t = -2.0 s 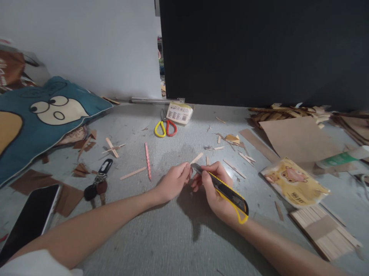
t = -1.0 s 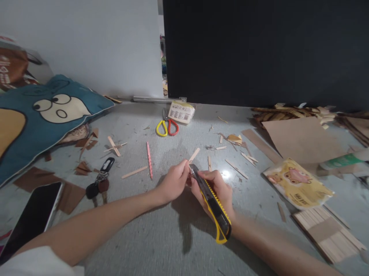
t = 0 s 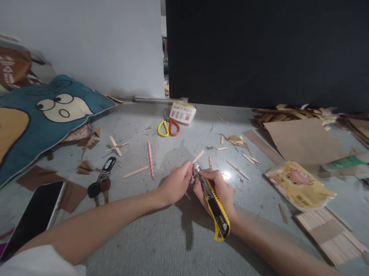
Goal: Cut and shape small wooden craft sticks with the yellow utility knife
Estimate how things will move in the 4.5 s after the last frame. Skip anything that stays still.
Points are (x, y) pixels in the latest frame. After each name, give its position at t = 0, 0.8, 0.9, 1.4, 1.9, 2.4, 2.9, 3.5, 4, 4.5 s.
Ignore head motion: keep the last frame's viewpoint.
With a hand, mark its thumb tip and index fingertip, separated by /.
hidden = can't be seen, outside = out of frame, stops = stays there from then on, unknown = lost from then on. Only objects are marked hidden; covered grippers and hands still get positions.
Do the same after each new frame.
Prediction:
yellow and black utility knife: (213, 202) (217, 202) (218, 202) (220, 199) (225, 193) (227, 191) (233, 184) (196, 200) stops
flat wooden craft stick: (198, 156) (199, 157) (199, 157) (198, 158) (198, 158) (196, 157) (193, 155) (184, 145) (186, 147) (193, 152)
short wooden stick piece: (210, 162) (210, 162) (210, 162) (210, 162) (210, 162) (210, 162) (210, 162) (206, 162) (203, 163) (195, 163)
left hand: (193, 165)/(189, 177) (195, 164)/(189, 178) (194, 164)/(189, 178) (194, 162)/(189, 177) (193, 162)/(189, 176) (193, 162)/(190, 174) (192, 159)/(190, 172) (187, 152)/(185, 165) (189, 155)/(189, 165) (192, 162)/(192, 171)
right hand: (196, 182)/(200, 178) (197, 181)/(201, 178) (197, 181)/(201, 178) (198, 178)/(203, 178) (199, 173)/(204, 175) (200, 169)/(205, 175) (206, 166)/(209, 175) (205, 170)/(194, 165) (207, 163)/(207, 166) (197, 166)/(194, 170)

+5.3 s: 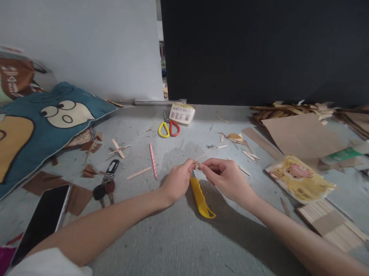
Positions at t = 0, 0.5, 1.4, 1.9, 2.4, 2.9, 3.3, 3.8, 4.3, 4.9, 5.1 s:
flat wooden craft stick: (198, 160) (193, 152) (202, 158) (202, 160) (208, 161) (207, 163) (209, 163) (212, 167) (212, 170) (215, 176) (215, 176)
short wooden stick piece: (198, 165) (196, 161) (198, 163) (198, 158) (202, 162) (204, 167) (206, 171) (208, 177) (210, 181) (213, 183) (213, 183)
left hand: (191, 167)/(196, 172) (191, 161)/(194, 169) (197, 163)/(194, 175) (200, 163)/(199, 166) (203, 169)/(199, 172) (204, 171)/(206, 168) (205, 173)/(207, 168) (206, 183)/(207, 178) (205, 182)/(206, 180) (207, 185)/(204, 186) (207, 184)/(204, 184)
right hand: (199, 165)/(198, 176) (199, 166)/(203, 180) (198, 166)/(207, 181) (201, 165)/(205, 179) (202, 166)/(203, 179) (206, 167)/(203, 175) (207, 166)/(203, 173) (207, 168)/(203, 174) (203, 173)/(197, 171) (201, 177)/(191, 167) (201, 178)/(191, 166)

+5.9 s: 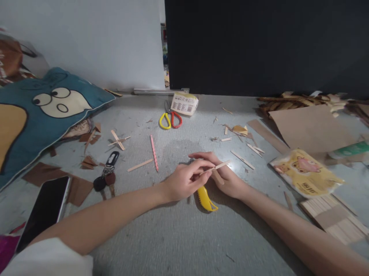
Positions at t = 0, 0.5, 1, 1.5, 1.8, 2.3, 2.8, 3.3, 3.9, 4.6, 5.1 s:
short wooden stick piece: (218, 176) (218, 174) (217, 172) (217, 172) (215, 170) (216, 171) (216, 170) (214, 168) (212, 166) hidden hidden
left hand: (210, 176)/(214, 169) (210, 174)/(208, 171) (209, 172)/(209, 169) (210, 171)/(210, 171) (209, 170)/(209, 170) (209, 171)/(209, 171) (209, 170)/(209, 170) (208, 167)/(208, 169) (209, 168)/(209, 171) (208, 167)/(207, 173) (116, 133)/(110, 135)
right hand: (205, 168)/(192, 157) (203, 168)/(192, 156) (202, 169)/(191, 158) (201, 166)/(193, 152) (202, 165)/(194, 150) (201, 166)/(193, 150) (203, 165)/(192, 153) (203, 163)/(193, 157) (202, 165)/(192, 164) (202, 165)/(193, 166) (207, 160)/(197, 164)

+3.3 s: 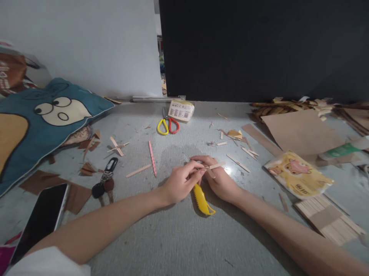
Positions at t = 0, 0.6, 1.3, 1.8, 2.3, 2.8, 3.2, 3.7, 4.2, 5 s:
flat wooden craft stick: (213, 166) (213, 168) (215, 168) (214, 166) (216, 163) (239, 173) (254, 178) (264, 181) (231, 170) (218, 181)
short wooden stick piece: (210, 172) (208, 170) hidden hidden (218, 162) (243, 173) (259, 174) (271, 179) (230, 170) (217, 185)
crossed wooden stick model: (117, 146) (117, 146) (117, 146) (122, 146) (147, 144) (197, 166) (201, 174) (199, 170) (123, 142) (116, 143)
left hand: (205, 171)/(205, 173) (206, 173)/(206, 175) (204, 171)/(204, 177) (115, 139)/(110, 142) (141, 151)/(143, 155) (182, 175)/(191, 164) (189, 178)/(195, 177) (187, 174)/(193, 173) (121, 142)/(118, 147) (209, 183)/(205, 203)
right hand: (200, 168)/(190, 161) (199, 170)/(190, 168) (199, 169)/(191, 171) (204, 165)/(194, 169) (207, 165)/(196, 169) (205, 171)/(215, 176) (216, 167)/(227, 179) (224, 170)/(233, 181) (209, 176)/(221, 191) (199, 179)/(205, 184)

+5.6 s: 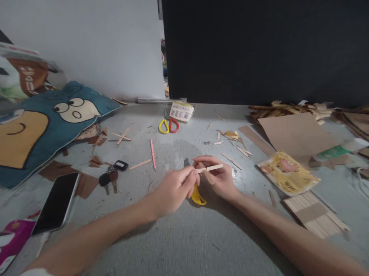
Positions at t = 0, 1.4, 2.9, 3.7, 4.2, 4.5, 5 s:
yellow and black utility knife: (195, 193) (195, 193) (192, 175) (208, 160) stops
flat wooden craft stick: (210, 169) (214, 175) (180, 152) (191, 160) (195, 164) stops
short wooden stick piece: (207, 174) (208, 174) hidden (187, 162) (191, 168) (192, 167) (190, 162)
left hand: (197, 171)/(196, 188) (200, 179)/(194, 194) (175, 155)/(177, 163) (184, 169)/(183, 176) (187, 172)/(186, 181) stops
right hand: (198, 168)/(194, 162) (198, 179)/(193, 163) (192, 181)/(192, 176) (189, 168)/(203, 169) stops

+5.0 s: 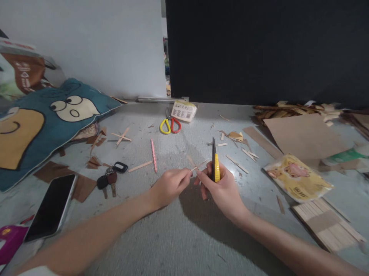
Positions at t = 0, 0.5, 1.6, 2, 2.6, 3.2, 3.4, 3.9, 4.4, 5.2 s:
yellow and black utility knife: (216, 165) (215, 164) (211, 165) (211, 164) (206, 171) stops
flat wooden craft stick: (198, 166) (195, 168) (198, 164) (198, 164) (184, 153) (182, 152) (189, 157) (191, 158) (192, 158) (200, 167)
short wooden stick piece: (194, 165) (192, 162) (191, 163) (193, 165) (178, 158) (175, 157) (181, 162) (181, 163) (184, 166) hidden
thin wooden strip: (237, 164) (237, 164) (237, 164) (237, 164) (222, 157) (206, 149) (187, 162) (190, 163) (194, 164) (201, 166)
left hand: (190, 174)/(190, 183) (189, 172)/(189, 179) (191, 165)/(191, 175) (192, 168)/(193, 170) (184, 160)/(180, 161) (183, 160)/(180, 170) (189, 166)/(186, 181) (191, 167)/(188, 182) (192, 168)/(190, 180) (194, 173)/(194, 184)
right hand: (194, 169)/(209, 174) (199, 170)/(212, 174) (194, 169)/(206, 173) (197, 164)/(203, 169) (231, 160)/(236, 158) (211, 152)/(209, 152) (197, 168)/(191, 163) (196, 171)/(194, 169) (205, 166)/(199, 165) (197, 171)/(195, 174)

